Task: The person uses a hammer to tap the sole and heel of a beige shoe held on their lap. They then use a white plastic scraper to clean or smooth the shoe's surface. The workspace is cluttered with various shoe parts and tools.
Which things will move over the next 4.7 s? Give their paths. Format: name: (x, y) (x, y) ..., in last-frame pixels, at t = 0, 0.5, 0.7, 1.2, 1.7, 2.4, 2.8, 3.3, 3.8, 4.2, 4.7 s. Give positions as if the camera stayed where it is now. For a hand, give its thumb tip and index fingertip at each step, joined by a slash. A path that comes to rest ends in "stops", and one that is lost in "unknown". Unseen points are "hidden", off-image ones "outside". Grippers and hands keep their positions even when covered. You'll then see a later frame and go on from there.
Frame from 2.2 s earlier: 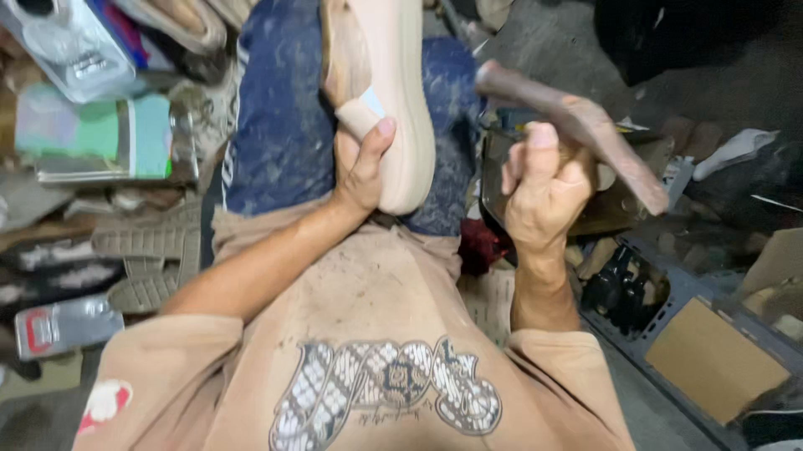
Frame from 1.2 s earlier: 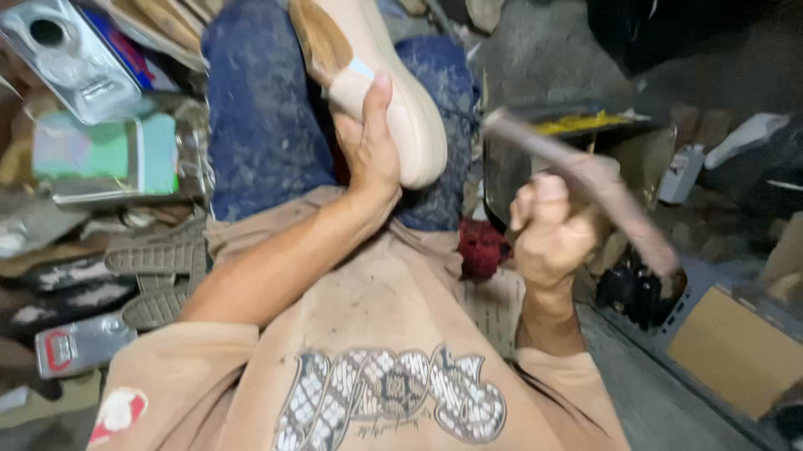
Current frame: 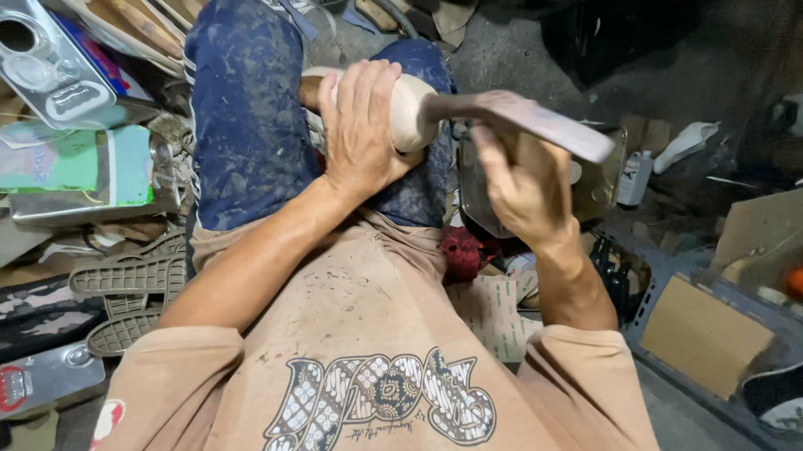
beige slip-on shoe on a wooden last: (383, 106) (378, 98) (388, 82) (354, 154) (361, 97) (359, 97) (357, 109) (346, 116) (351, 108) (351, 138) (326, 173)
cobbler's hammer: (514, 118) (484, 127) (484, 152) (525, 166) (519, 158) (583, 164) (451, 152) (465, 209) (490, 170) (467, 205) (439, 229)
left hand: (419, 143)/(392, 76) (413, 140)/(383, 57) (416, 130)/(388, 51) (367, 235)/(395, 104) (302, 77)/(293, 56) (305, 95)/(303, 69) (309, 89)/(302, 66) (254, 94)/(305, 81) (229, 82)/(294, 79) (276, 146)/(276, 114) (253, 189)/(307, 164)
right hand: (490, 143)/(491, 138) (472, 142)/(477, 124) (480, 177)/(472, 188) (506, 182)/(507, 176) (501, 174)/(503, 158) (506, 166)/(506, 157) (450, 149)/(452, 148) (388, 185)/(382, 188) (468, 185)/(470, 172) (455, 217)/(452, 228) (387, 229)/(393, 188)

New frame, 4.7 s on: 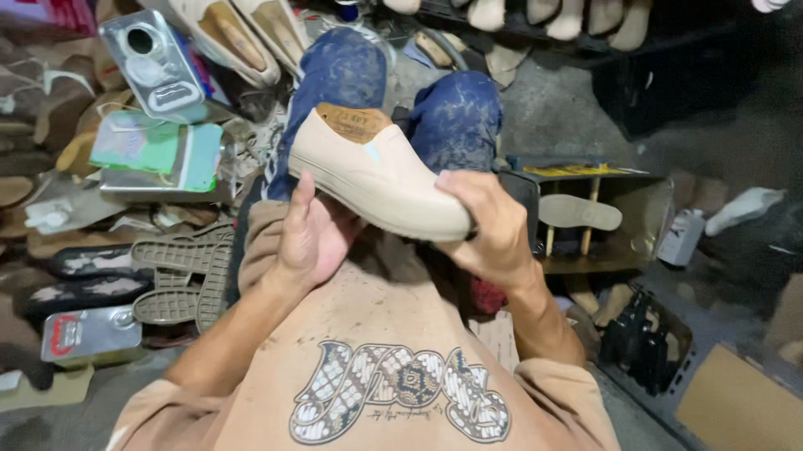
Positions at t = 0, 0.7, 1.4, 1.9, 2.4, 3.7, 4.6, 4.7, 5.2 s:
beige slip-on shoe on a wooden last: (379, 175) (258, 149) (302, 195) (276, 149) (284, 173) (437, 308) (455, 328) (447, 328) (446, 331)
cobbler's hammer: (472, 243) (399, 273) stops
left hand: (315, 180)/(362, 169) (211, 140)/(250, 112) (246, 157)/(302, 137) (227, 128)/(296, 107) (228, 143)/(298, 126) (448, 250)/(476, 259) (470, 244)/(518, 289) (476, 236)/(523, 283) (487, 229)/(536, 254)
right hand: (424, 233)/(436, 195) (453, 216)/(473, 179) (411, 234)/(412, 203) (417, 235)/(417, 208) (406, 243)/(401, 217) (597, 339)/(511, 293) outside/(530, 358) (632, 449)/(522, 357) outside/(516, 358)

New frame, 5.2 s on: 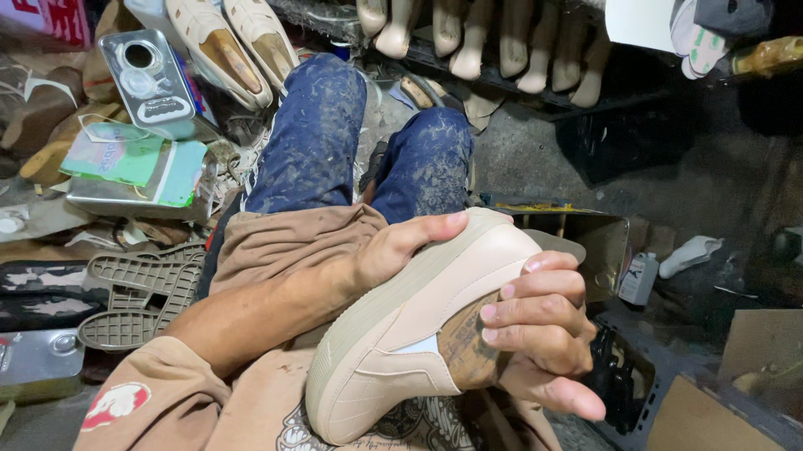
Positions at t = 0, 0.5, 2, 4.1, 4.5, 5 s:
beige slip-on shoe on a wooden last: (427, 323) (428, 315) (389, 174) hidden (411, 219) (371, 181)
left hand: (465, 229)/(509, 255) (471, 222)/(511, 244) (106, 147)/(98, 133) (248, 132)/(250, 139) (260, 146)/(249, 148) (221, 202)/(228, 197)
right hand: (598, 424)/(493, 344) (597, 403)/(497, 331) (448, 173)/(436, 175) unknown

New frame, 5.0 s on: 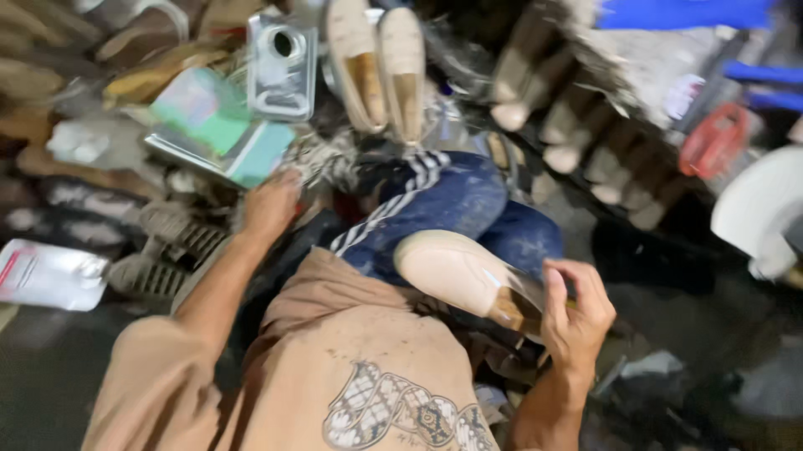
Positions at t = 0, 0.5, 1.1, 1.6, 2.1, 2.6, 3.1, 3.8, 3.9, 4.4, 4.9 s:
curved white plastic scraper: (339, 165) (348, 184) (488, 207) (535, 151) (563, 157) (523, 156) (436, 171) (470, 187) (462, 186) (450, 186) (444, 182)
open rectangular metal can with blue and red label: (281, 68) (281, 68) (281, 68) (281, 68) (260, 60) (308, 138) (334, 210) (361, 207) (361, 205) (362, 204) (358, 199)
left hand: (291, 201)/(300, 197) (353, 220)/(349, 206) (376, 255)/(368, 214) (324, 131)/(241, 110) (288, 107)/(213, 67) (313, 200)/(242, 129) (339, 268)/(314, 187) (427, 295)/(390, 184) (434, 292)/(400, 181) (439, 270)/(413, 179) (435, 264)/(406, 174)
right hand: (559, 276)/(548, 275) (468, 245)/(472, 212) (489, 220)/(483, 209) (511, 182)/(525, 157) (542, 185)/(556, 165) (508, 186)/(527, 160) (438, 200)/(451, 185) (469, 209)/(482, 200) (464, 206)/(479, 199) (458, 204)/(470, 201) (453, 201)/(465, 197)

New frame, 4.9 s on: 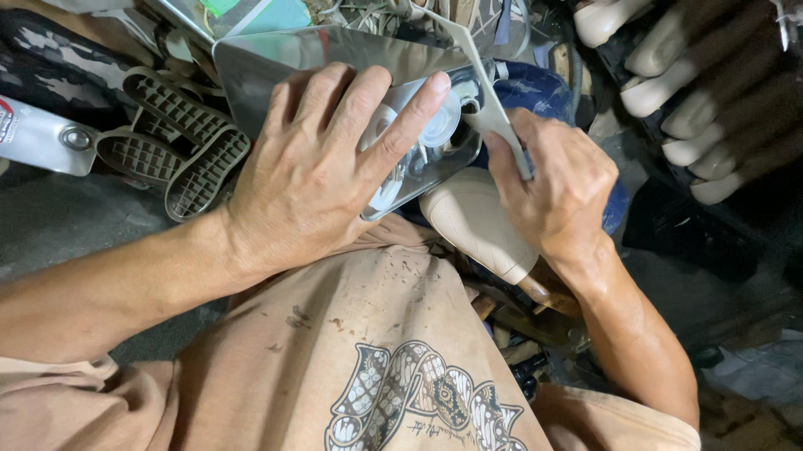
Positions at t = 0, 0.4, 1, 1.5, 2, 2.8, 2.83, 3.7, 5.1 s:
beige slip-on shoe on a wooden last: (492, 234) (492, 234) (492, 234) (492, 234) (492, 234) (492, 234) (492, 234) (492, 234) (486, 298)
curved white plastic scraper: (491, 106) (588, 113) (594, 125) (566, 125) (535, 107) (526, 102) (525, 100) (788, 262) (639, 310)
open rectangular metal can with blue and red label: (358, 113) (370, 119) (343, 95) (356, 97) (363, 94) (377, 98) (376, 95) outside outside
left hand: (450, 222)/(437, 88) (379, 204)/(397, 74) (405, 140)/(473, 91) (429, 140)/(510, 96) (449, 136)/(533, 100) (373, 181)/(447, 60) (371, 181)/(443, 59) outside (473, 274)/(490, 230)
right hand: (496, 137)/(514, 135) (562, 144)/(593, 118) (573, 156)/(598, 145) (552, 154)/(578, 141) (528, 139)/(549, 143) (521, 134)/(547, 131) (521, 133)/(546, 131) outside/(780, 287) (630, 330)/(605, 314)

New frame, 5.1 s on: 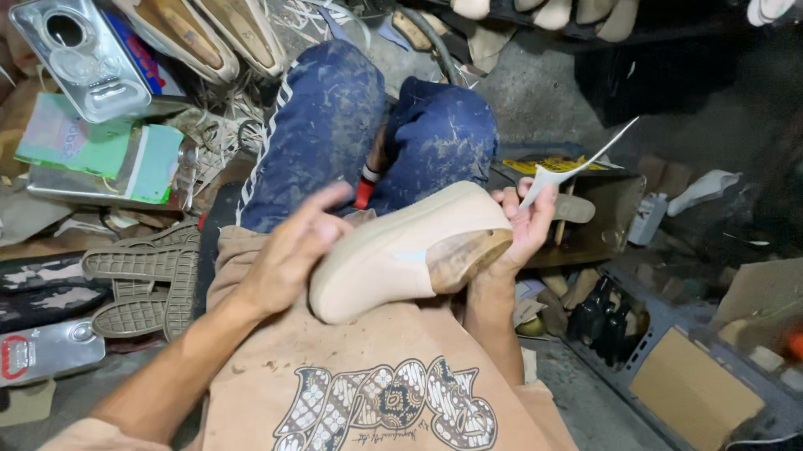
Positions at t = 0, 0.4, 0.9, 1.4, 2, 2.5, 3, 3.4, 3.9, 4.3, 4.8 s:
beige slip-on shoe on a wooden last: (412, 253) (413, 344) (356, 411) (343, 426) (342, 428) (344, 425) (345, 425) (346, 425) (348, 432) (348, 431) (348, 423)
curved white plastic scraper: (558, 173) (619, 273) (590, 371) (548, 412) (516, 434) (512, 426) (505, 424) outside outside outside (556, 431)
left hand: (335, 238)/(352, 194) (442, 264)/(456, 300) (432, 354)/(468, 356) (440, 378)/(459, 403) (445, 381)/(459, 399) (448, 376)/(458, 390) (448, 377)/(461, 391) (449, 376)/(461, 395) (452, 379)/(460, 386) (451, 379)/(458, 384) (453, 371)/(466, 387)
right hand: (564, 196)/(534, 197) (605, 293)/(577, 303) (557, 390)/(561, 371) (517, 413)/(518, 401) (511, 445)/(494, 413) (490, 414)/(499, 399) (466, 418)/(490, 409) (475, 441)/(492, 432) (477, 442)/(478, 433) (469, 444)/(468, 435) (496, 411)/(495, 403)

